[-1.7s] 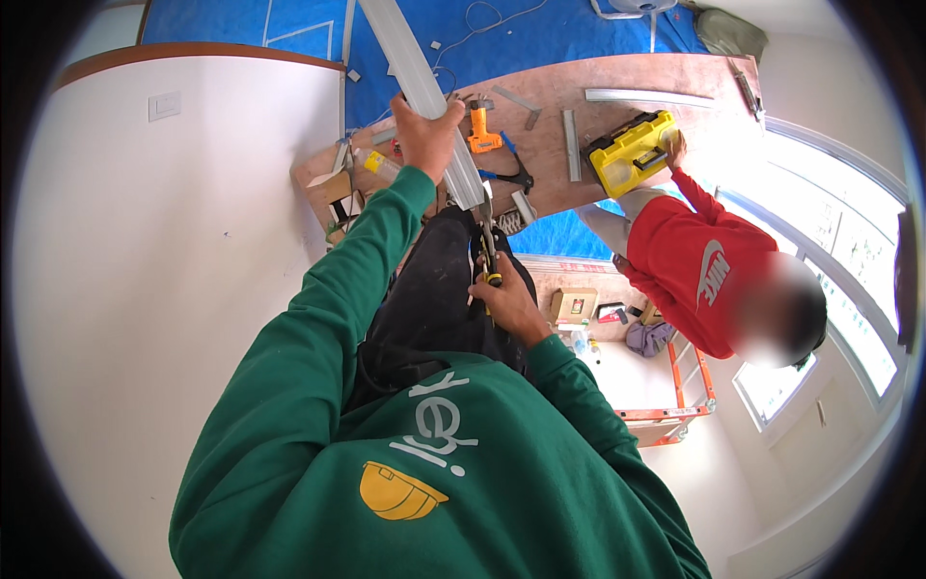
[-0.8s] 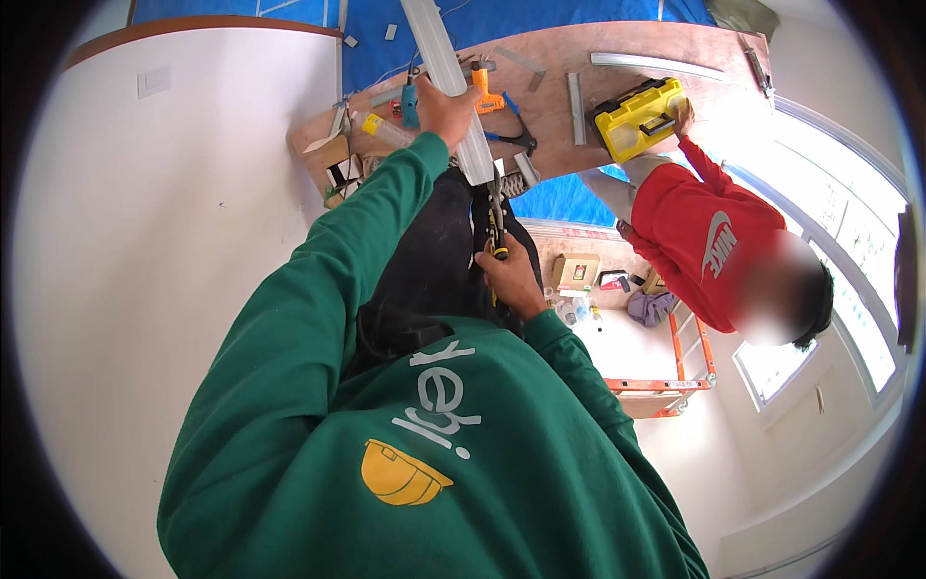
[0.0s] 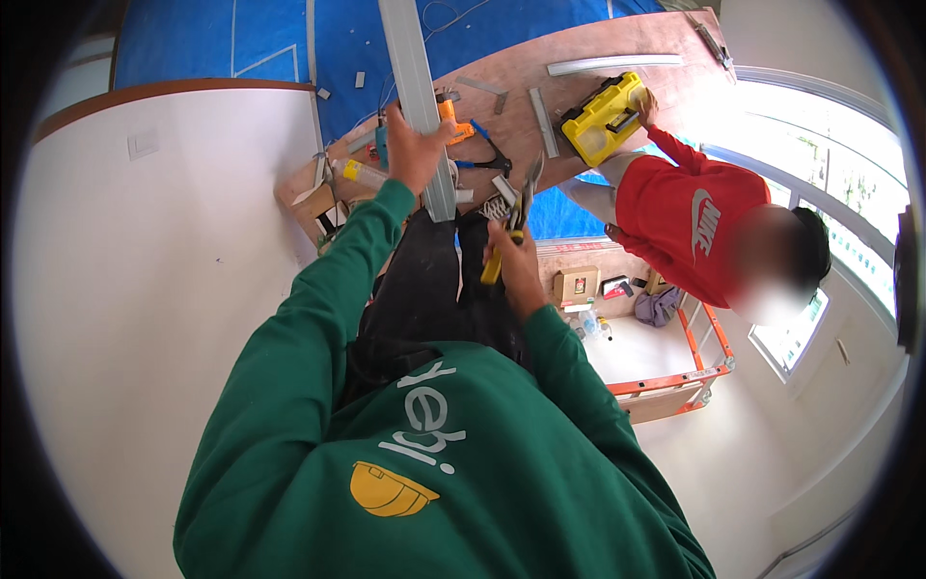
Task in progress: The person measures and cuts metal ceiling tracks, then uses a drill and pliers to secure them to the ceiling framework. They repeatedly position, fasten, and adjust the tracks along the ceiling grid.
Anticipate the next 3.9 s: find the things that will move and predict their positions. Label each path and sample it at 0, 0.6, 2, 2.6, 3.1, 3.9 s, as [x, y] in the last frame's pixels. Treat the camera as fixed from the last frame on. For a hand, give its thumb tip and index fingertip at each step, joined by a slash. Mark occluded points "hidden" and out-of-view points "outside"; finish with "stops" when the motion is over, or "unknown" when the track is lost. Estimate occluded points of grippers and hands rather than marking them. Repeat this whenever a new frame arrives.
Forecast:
long silver metal ceiling track: [415, 90] [420, 109] [397, 148] [408, 89] [362, 144] [416, 117]
yellow-handled tin snips: [515, 224] [492, 204] [525, 133] stops
teal corded drill: [382, 142] [382, 142] [382, 142] [382, 142] [382, 142] [420, 162]
left hand: [452, 122]/[417, 101] [456, 155]/[419, 129] [401, 186]/[388, 177] [428, 97]/[411, 82] [373, 187]/[361, 175] [406, 146]/[413, 132]
right hand: [487, 225]/[493, 227] [478, 223]/[490, 205] [516, 170]/[538, 161] [463, 139]/[457, 125] [434, 151]/[432, 168] [419, 158]/[431, 168]

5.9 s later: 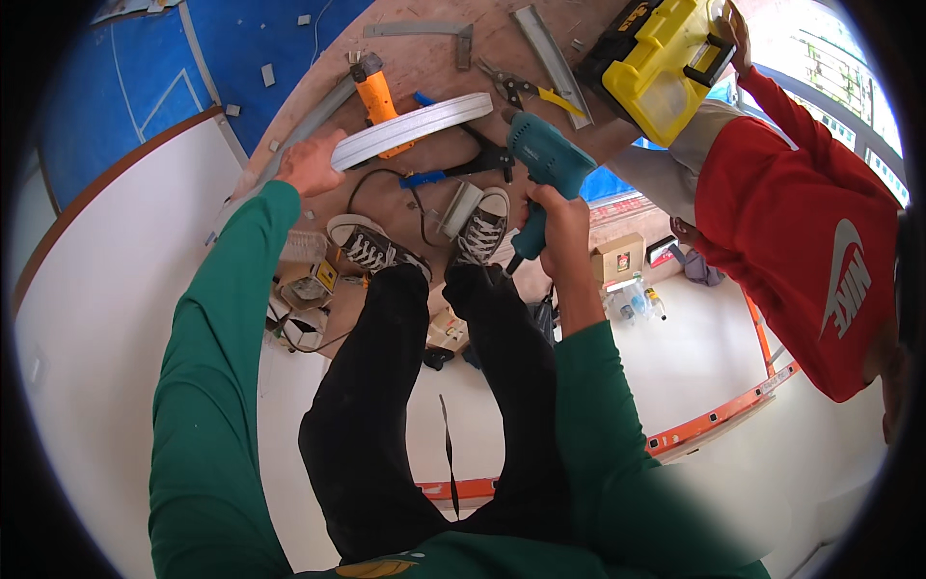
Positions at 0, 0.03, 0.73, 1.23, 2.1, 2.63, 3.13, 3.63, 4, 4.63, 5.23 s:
long silver metal ceiling track: [354, 148] [354, 147] [353, 133] [351, 121] [346, 118] [315, 76] [339, 116] stops
teal corded drill: [547, 162] [548, 158] [548, 140] [551, 139] [529, 121] [592, 178] [568, 148] [546, 141] [541, 139] [528, 134] [513, 123]
left hand: [337, 171]/[344, 143] [334, 169]/[342, 142] [325, 151]/[334, 125] [322, 134]/[337, 109] [320, 129]/[335, 106] [336, 109]/[333, 100] [370, 113]/[356, 104] [370, 111]/[360, 105] stops
right hand: [532, 186]/[526, 190] [531, 181]/[525, 186] [537, 165]/[531, 168] [542, 163]/[539, 172] [523, 152]/[523, 161] [572, 214]/[562, 203] [546, 181]/[540, 180] [533, 171]/[521, 173] [525, 172]/[519, 174] [514, 166]/[512, 176] [501, 149]/[503, 154]

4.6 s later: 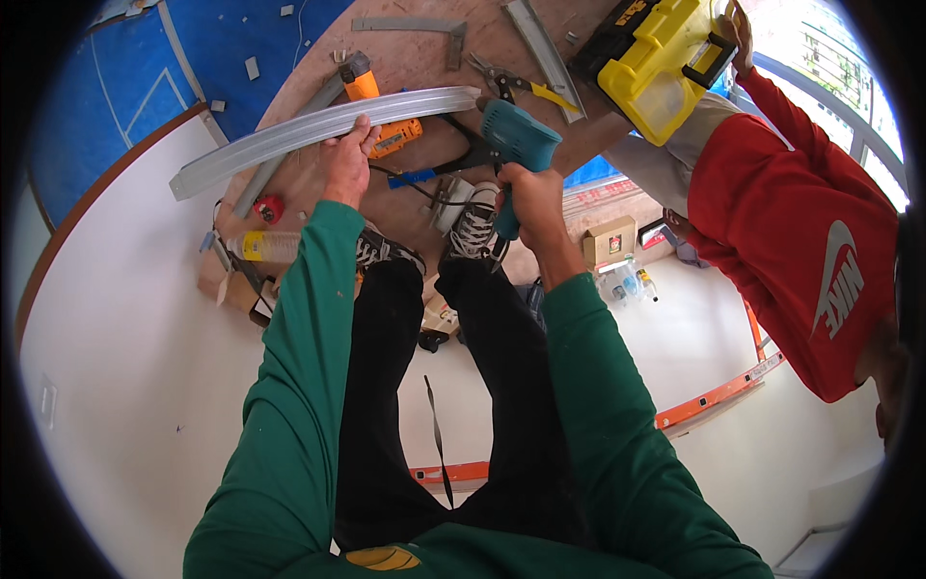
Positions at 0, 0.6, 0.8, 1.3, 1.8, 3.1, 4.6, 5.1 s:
long silver metal ceiling track: [321, 126] [323, 124] [314, 120] [138, 341] [211, 510] hidden hidden hidden
teal corded drill: [519, 142] [502, 130] [539, 171] [666, 347] hidden hidden hidden hidden
left hand: [366, 117]/[353, 108] [363, 114]/[352, 108] [365, 114]/[353, 105] [182, 351]/[166, 328] [233, 526]/[236, 527] unknown
right hand: [505, 172]/[503, 182] [492, 155]/[494, 159] [526, 212]/[524, 211] [630, 441]/[631, 384] unknown

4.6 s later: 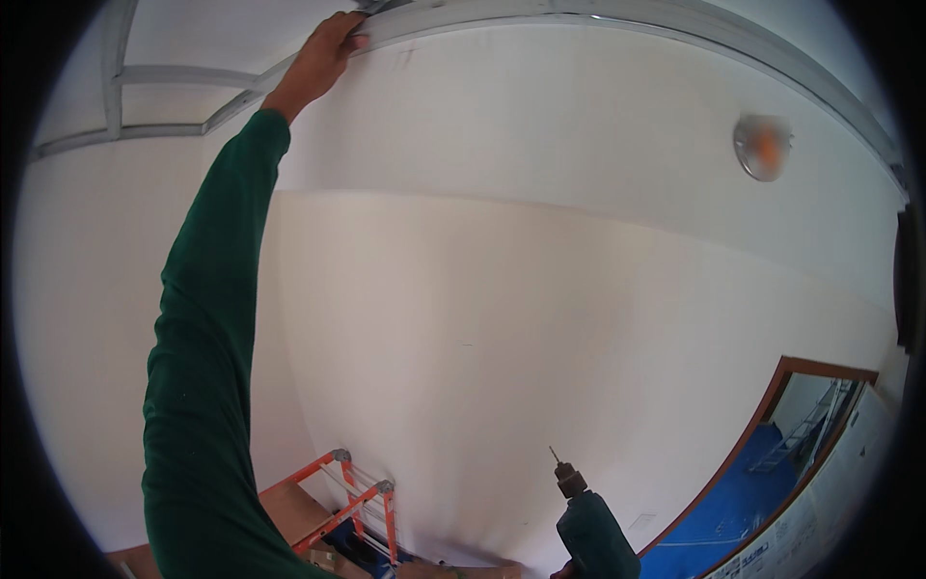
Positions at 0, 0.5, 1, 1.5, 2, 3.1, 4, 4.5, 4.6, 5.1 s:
long silver metal ceiling track: [388, 26] [396, 27] [403, 28] [416, 24] [416, 25] [408, 25] [400, 30] stops
teal corded drill: [596, 538] [565, 507] [578, 467] [585, 216] [557, 159] [581, 233] [600, 515] stops
left hand: [359, 35]/[364, 17] [372, 40]/[376, 25] [396, 38]/[380, 27] [403, 52]/[377, 33] [406, 55]/[377, 26] [387, 37]/[366, 27] [384, 31]/[375, 24] stops
right hand: outside/[565, 571] [540, 562]/[541, 542] [538, 526]/[551, 485] [527, 259]/[544, 230] [510, 193]/[524, 174] [533, 285]/[548, 255] [558, 560]/[570, 540] [569, 561]/[579, 544] stops

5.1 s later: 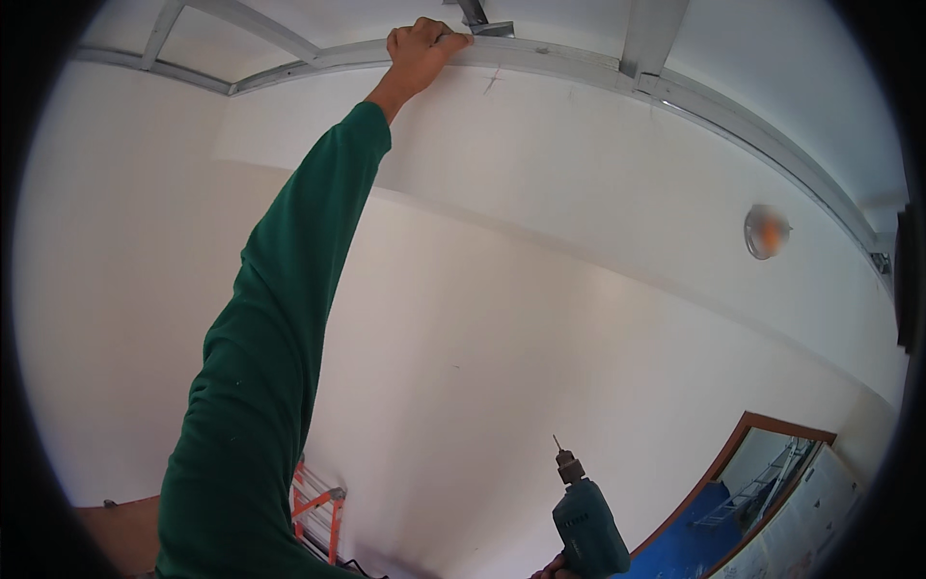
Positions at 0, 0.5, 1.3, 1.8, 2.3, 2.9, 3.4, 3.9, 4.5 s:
long silver metal ceiling track: [480, 52] [478, 52] [475, 53] [485, 57] [482, 56] [456, 128] [376, 533] outside outside
teal corded drill: [589, 531] [590, 538] [587, 542] [584, 548] [583, 549] [548, 575] outside outside outside
left hand: [470, 44]/[458, 42] [468, 43]/[457, 43] [469, 59]/[454, 59] [478, 48]/[459, 53] [476, 50]/[457, 53] [446, 141]/[426, 117] [378, 527]/[361, 518] outside outside
right hand: [554, 573]/[564, 556] [543, 578]/[556, 562] outside/[561, 568] outside/[559, 575] outside outside outside outside outside

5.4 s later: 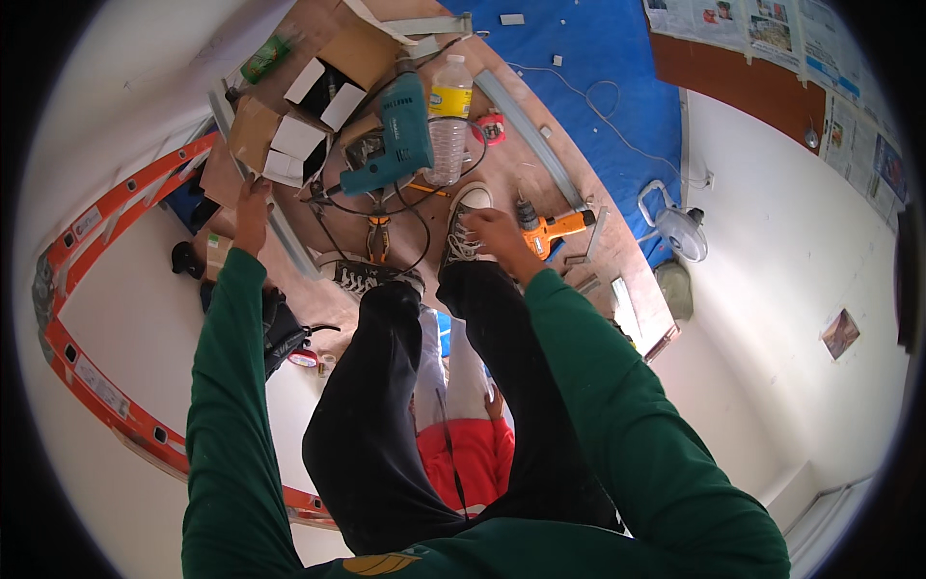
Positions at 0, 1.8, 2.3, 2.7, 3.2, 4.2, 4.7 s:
left hand: [260, 182]/[253, 170] [238, 403]/[225, 371] [286, 450]/[273, 390] [207, 461]/[198, 423] [195, 405]/[194, 360] [435, 435]/[399, 412] [472, 442]/[444, 419]
right hand: [463, 217]/[461, 221] [524, 395]/[521, 385] [567, 423]/[563, 417] [538, 435]/[532, 421] [616, 463]/[613, 455] [584, 370]/[570, 376] [567, 384]/[562, 381]

